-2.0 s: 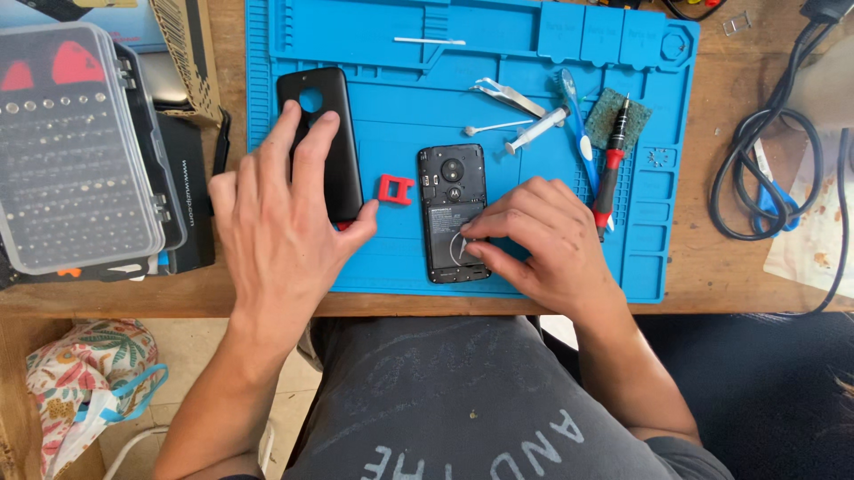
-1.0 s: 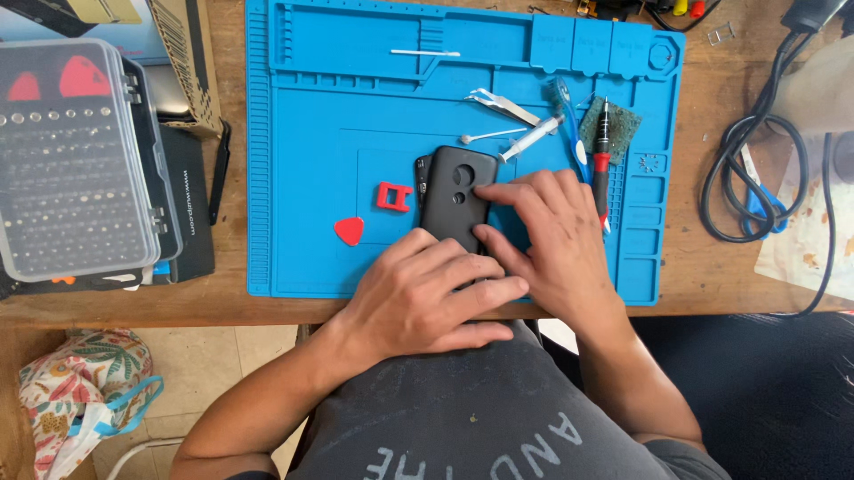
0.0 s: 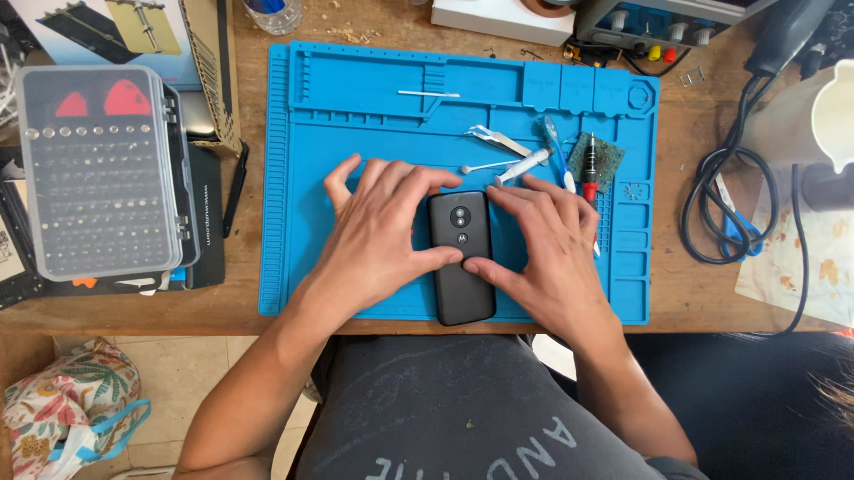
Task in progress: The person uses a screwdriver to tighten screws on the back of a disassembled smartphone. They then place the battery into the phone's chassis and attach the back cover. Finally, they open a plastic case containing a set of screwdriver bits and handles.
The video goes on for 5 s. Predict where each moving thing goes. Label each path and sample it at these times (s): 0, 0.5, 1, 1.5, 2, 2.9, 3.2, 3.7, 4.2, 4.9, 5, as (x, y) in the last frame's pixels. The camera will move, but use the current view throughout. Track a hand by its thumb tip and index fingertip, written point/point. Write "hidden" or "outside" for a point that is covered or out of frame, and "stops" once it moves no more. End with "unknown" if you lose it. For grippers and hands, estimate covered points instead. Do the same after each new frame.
black phone back cover: (462, 257) (472, 293) (514, 275) (510, 227) (486, 179) (458, 175) (456, 167) stops
black smartphone: (462, 257) (476, 292) (515, 275) (508, 227) (484, 179) (458, 175) (456, 167) stops
plastic screwdriver kit case: (100, 173) (100, 173) (100, 173) (100, 173) (100, 173) (230, 200) (380, 283) (398, 228) (382, 245) stops
small red triangular pry pick: (72, 105) (72, 105) (72, 105) (72, 105) (72, 105) (232, 133) (422, 237) (459, 273) (401, 317) (423, 311) (425, 311)
left hand: (460, 263)/(454, 194) (464, 294)/(455, 278) (476, 320)/(448, 309) (462, 294)/(447, 279) (337, 257)/(300, 208) (254, 275)/(175, 174) (368, 354)/(392, 290) (313, 257)/(280, 171) (316, 221)/(419, 202) (320, 233)/(385, 203) (317, 227)/(388, 203)
right hand: (467, 272)/(490, 199) (507, 290)/(487, 272) (595, 257)/(570, 248) (482, 288)/(484, 309) (487, 235)/(494, 186) (475, 214)/(492, 163) (462, 240)/(410, 192) (469, 298)/(470, 239) (435, 333)/(440, 300) (423, 268)/(433, 253) (421, 264)/(436, 253)

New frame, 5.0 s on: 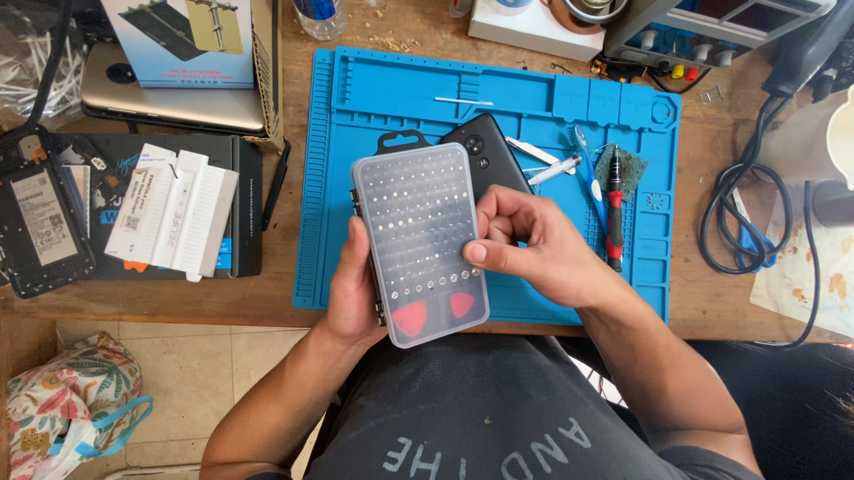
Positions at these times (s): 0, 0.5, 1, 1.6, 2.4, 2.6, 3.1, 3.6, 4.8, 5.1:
plastic screwdriver kit case: (420, 244) (403, 228) (318, 203) (332, 203) (386, 212) (393, 214) (394, 215) (392, 214) (388, 212) (382, 210)
red triangular pry pick: hidden hidden hidden (463, 230) (434, 280) (490, 251) (420, 280) (376, 281) (388, 281) (383, 279)
small red triangular pry pick: (462, 305) (452, 290) (384, 266) (390, 262) (435, 280) (491, 252) (423, 281) (379, 282) (391, 282) (383, 280)
left hand: (371, 218)/(434, 200) (340, 213)/(407, 205) (247, 193)/(345, 158) (255, 186)/(333, 157) (322, 199)/(377, 192) (329, 202)/(379, 185) (327, 199)/(386, 188) (325, 194)/(388, 202) (321, 192)/(396, 171) (322, 190)/(404, 175)
right hand: (465, 259)/(478, 249) (480, 426)/(421, 408) (409, 278)/(410, 241) (452, 258)/(453, 231) (426, 301)/(432, 285) (463, 271)/(469, 276) (432, 286)/(409, 264) (443, 275)/(393, 283) (473, 245)/(476, 230) (447, 258)/(451, 208)

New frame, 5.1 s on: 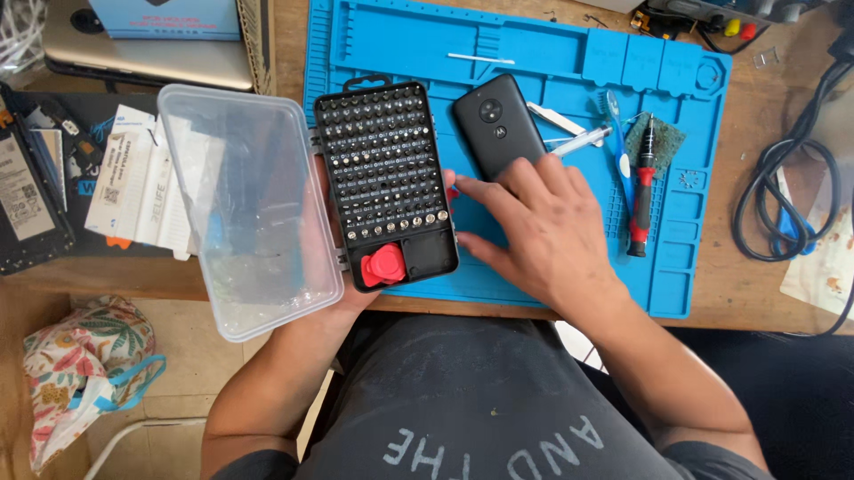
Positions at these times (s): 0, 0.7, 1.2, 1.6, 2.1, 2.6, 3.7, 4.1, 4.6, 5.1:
plastic screwdriver kit case: (387, 185) (392, 189) (389, 193) (396, 187) (397, 195) (409, 211) (440, 224) (451, 222) stops
red triangular pry pick: (387, 263) (392, 267) (392, 268) (393, 267) (391, 275) (400, 289) (429, 287) stops
red square magnetizer: (452, 193) (457, 261) (432, 260) (441, 260) (439, 270) (446, 287) (468, 282) stops
red and black screwdriver: (643, 188) (643, 188) (643, 188) (643, 188) (643, 188) (643, 188) (677, 181) (567, 226) (533, 251) (555, 242)
small metal screwdriver bit: (651, 121) (651, 121) (651, 121) (651, 121) (651, 121) (651, 121) (691, 113) (508, 197) (475, 235) (501, 251)
left hand: (318, 164)/(411, 148) (325, 165)/(418, 152) (324, 168)/(413, 162) (301, 167)/(434, 153) (347, 183)/(422, 151) (357, 195)/(415, 183) (422, 213)/(395, 149) (479, 247)/(475, 192) (479, 232)/(470, 235) (502, 262)/(493, 252)
right hand: (457, 241)/(463, 186) (479, 263)/(442, 238) (441, 276)/(418, 253) (460, 308)/(446, 250) (525, 265)/(513, 189) (507, 249)/(483, 193) (684, 174)/(694, 175) (575, 243)/(568, 219) (531, 275)/(508, 242) (505, 271)/(497, 251)

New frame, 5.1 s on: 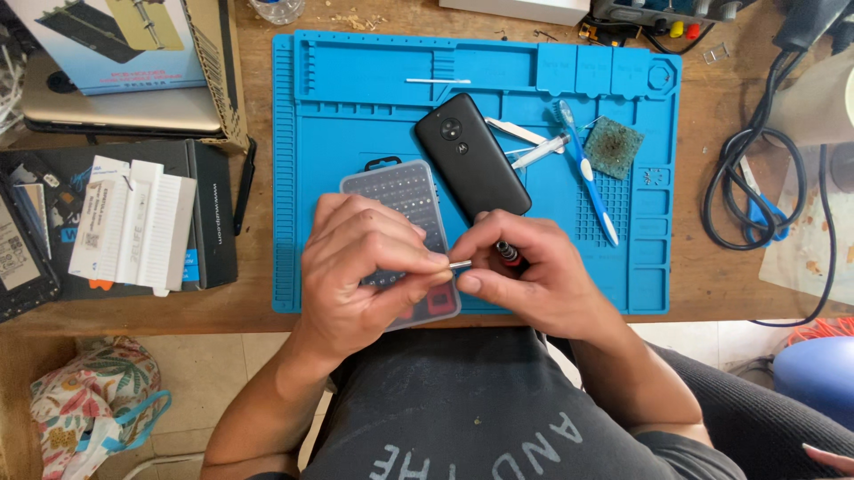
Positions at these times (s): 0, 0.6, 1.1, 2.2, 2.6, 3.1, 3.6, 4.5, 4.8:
plastic screwdriver kit case: (400, 243) (400, 243) (400, 243) (401, 249) (375, 237) (324, 240) (329, 239) (390, 246) (405, 246)
red and black screwdriver: (508, 253) (498, 250) (535, 221) (579, 211) (524, 224) (418, 237) (419, 238) (513, 227) (486, 227)
small metal screwdriver bit: (458, 265) (467, 243) (474, 227) (520, 213) (466, 228) (385, 237) hidden hidden hidden
left hand: (448, 278)/(440, 268) (459, 283)/(464, 235) (444, 246)/(445, 195) (485, 233)/(450, 229) (227, 257)/(285, 256) (207, 257)/(272, 258) (211, 254)/(274, 255) (402, 252)/(401, 228) (423, 256)/(418, 239)
right hand: (459, 285)/(454, 266) (466, 272)/(473, 276) (487, 240)/(493, 232) (539, 218)/(546, 214) (482, 229)/(488, 227) (394, 241)/(394, 241) (399, 240)/(389, 234) (471, 233)/(471, 210) (443, 263)/(446, 213)

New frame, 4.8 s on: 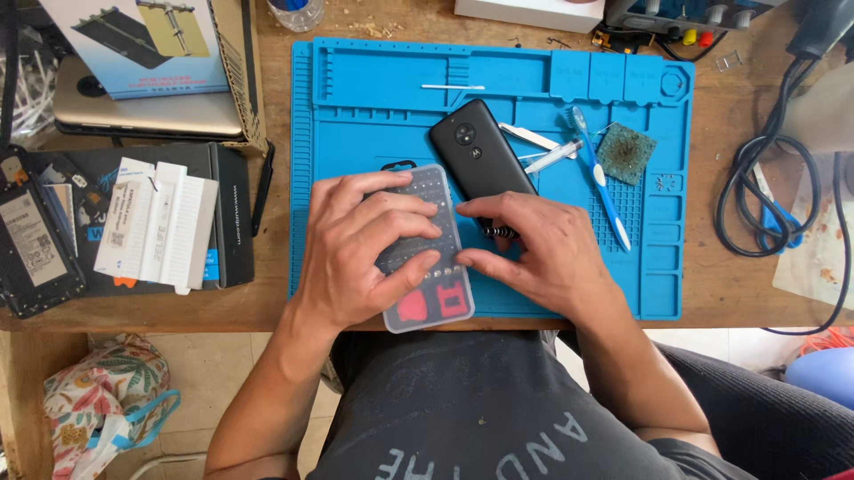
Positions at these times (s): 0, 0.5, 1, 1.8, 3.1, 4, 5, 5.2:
plastic screwdriver kit case: (423, 248) (419, 249) (418, 248) (402, 269) (411, 246) stops
red and black screwdriver: (500, 231) (547, 224) (528, 237) (463, 259) (470, 238) (478, 234) (417, 246) (368, 241)
black tweezers: (263, 188) (263, 188) (263, 188) (263, 188) (263, 188) (277, 165) (273, 281) (279, 301)
left hand: (440, 258)/(434, 241) (452, 355)/(465, 219) (455, 344)/(480, 235) (415, 404)/(378, 278) (380, 351)/(366, 251) (261, 194)/(278, 198) (279, 288)/(308, 285) (283, 315)/(310, 306)
right hand: (457, 265)/(461, 217) (506, 239)/(507, 198) (494, 251)/(486, 224) (453, 297)/(412, 241) (434, 261)/(455, 257) (447, 263)/(475, 241) (414, 232)/(421, 171) (352, 205)/(347, 171)

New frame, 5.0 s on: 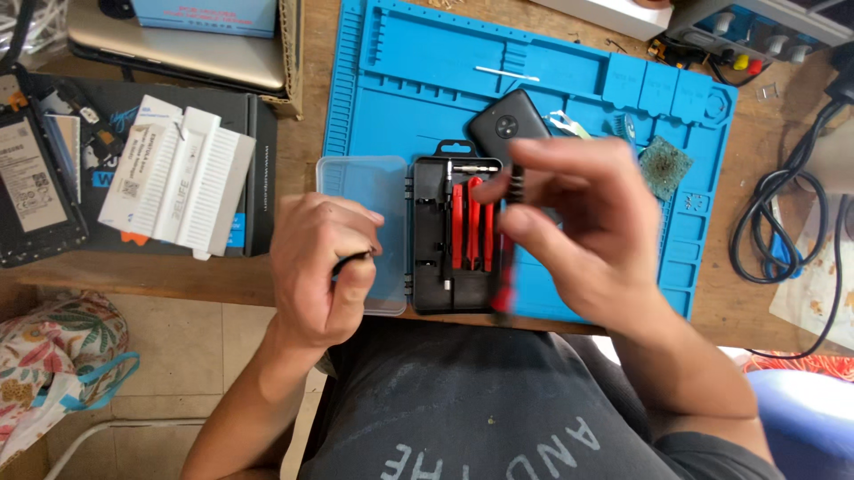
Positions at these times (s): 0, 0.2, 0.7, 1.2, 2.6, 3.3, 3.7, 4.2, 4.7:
red and black screwdriver: (508, 240) (438, 226) (426, 240) stops
black tweezers: (352, 260) (360, 283) (396, 302) (428, 309) (447, 222) (446, 221) (450, 214) (453, 225) hidden
left hand: (359, 269)/(369, 267) (362, 298)/(369, 289) (403, 318)/(396, 301) (431, 321)/(413, 306) (455, 293)/(448, 255) (453, 284)/(446, 253) (447, 307)/(434, 257) (381, 311)/(372, 294) (462, 362)/(460, 285)
right hand: (505, 225)/(526, 160) (425, 186)/(424, 147) (417, 205)/(431, 202) (428, 257)/(430, 214) (436, 184)/(456, 185) (438, 182)/(452, 175) (465, 163)/(470, 158) (512, 129)/(513, 119) (594, 84)/(590, 76)

